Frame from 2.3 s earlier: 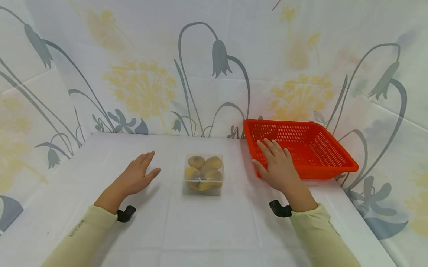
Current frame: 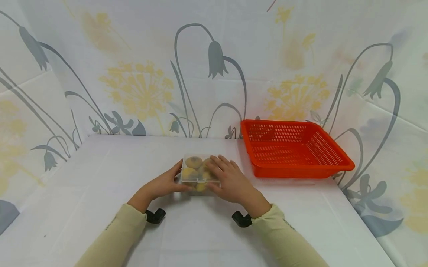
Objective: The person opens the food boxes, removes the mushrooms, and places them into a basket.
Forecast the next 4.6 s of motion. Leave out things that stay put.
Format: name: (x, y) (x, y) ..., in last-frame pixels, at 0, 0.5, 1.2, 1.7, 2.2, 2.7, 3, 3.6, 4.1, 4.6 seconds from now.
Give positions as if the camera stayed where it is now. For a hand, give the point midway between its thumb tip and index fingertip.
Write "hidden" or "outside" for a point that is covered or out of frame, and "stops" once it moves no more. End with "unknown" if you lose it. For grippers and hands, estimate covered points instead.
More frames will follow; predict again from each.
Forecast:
left hand: (192, 171) (193, 170) (199, 170) stops
right hand: (208, 174) (203, 174) (206, 175) (206, 177) (207, 178) (207, 176) (210, 172) (220, 149) (225, 144) (227, 146)

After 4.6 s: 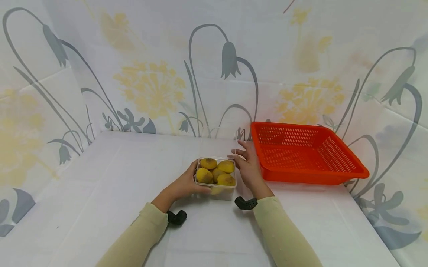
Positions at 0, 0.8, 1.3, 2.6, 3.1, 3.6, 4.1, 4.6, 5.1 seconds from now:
right hand: (237, 147) (236, 151) (236, 151) (227, 159) (225, 164) stops

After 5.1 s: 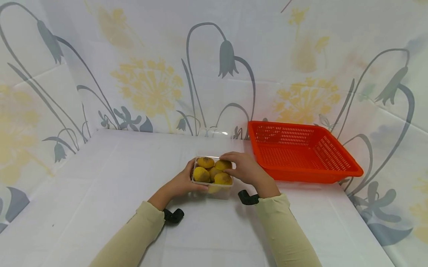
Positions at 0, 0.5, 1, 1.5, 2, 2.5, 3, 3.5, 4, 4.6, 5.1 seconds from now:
yellow mushroom with brown-topped cap: (223, 165) (225, 164) (226, 162) (229, 158) (233, 153) (244, 146) (258, 141) (271, 140) (277, 142) (278, 149) (276, 152)
right hand: (224, 165) (224, 164) (226, 161) (230, 156) (235, 151) (247, 144) (263, 139) (276, 138) (282, 140) (281, 145) (279, 149)

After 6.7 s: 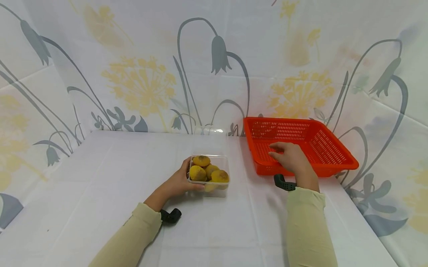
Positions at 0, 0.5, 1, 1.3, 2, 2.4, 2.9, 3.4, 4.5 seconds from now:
right hand: (270, 151) (264, 148) (254, 150) (249, 152) (234, 160) (228, 167) (221, 173) stops

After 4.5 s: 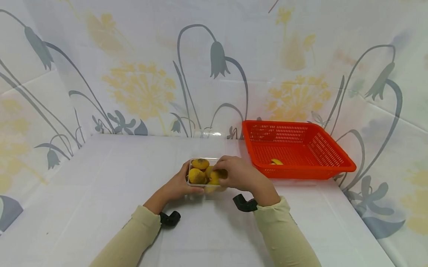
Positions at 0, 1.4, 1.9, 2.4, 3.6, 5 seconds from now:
yellow mushroom with brown-topped cap: (217, 176) (227, 163) (239, 155) (253, 149) (270, 146) (272, 158)
right hand: (217, 177) (231, 161) (245, 151) (258, 148) (275, 145) (277, 155)

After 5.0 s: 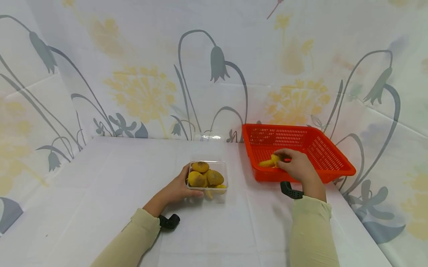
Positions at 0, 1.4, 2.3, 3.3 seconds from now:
right hand: (276, 158) (265, 157) (245, 160) (221, 170)

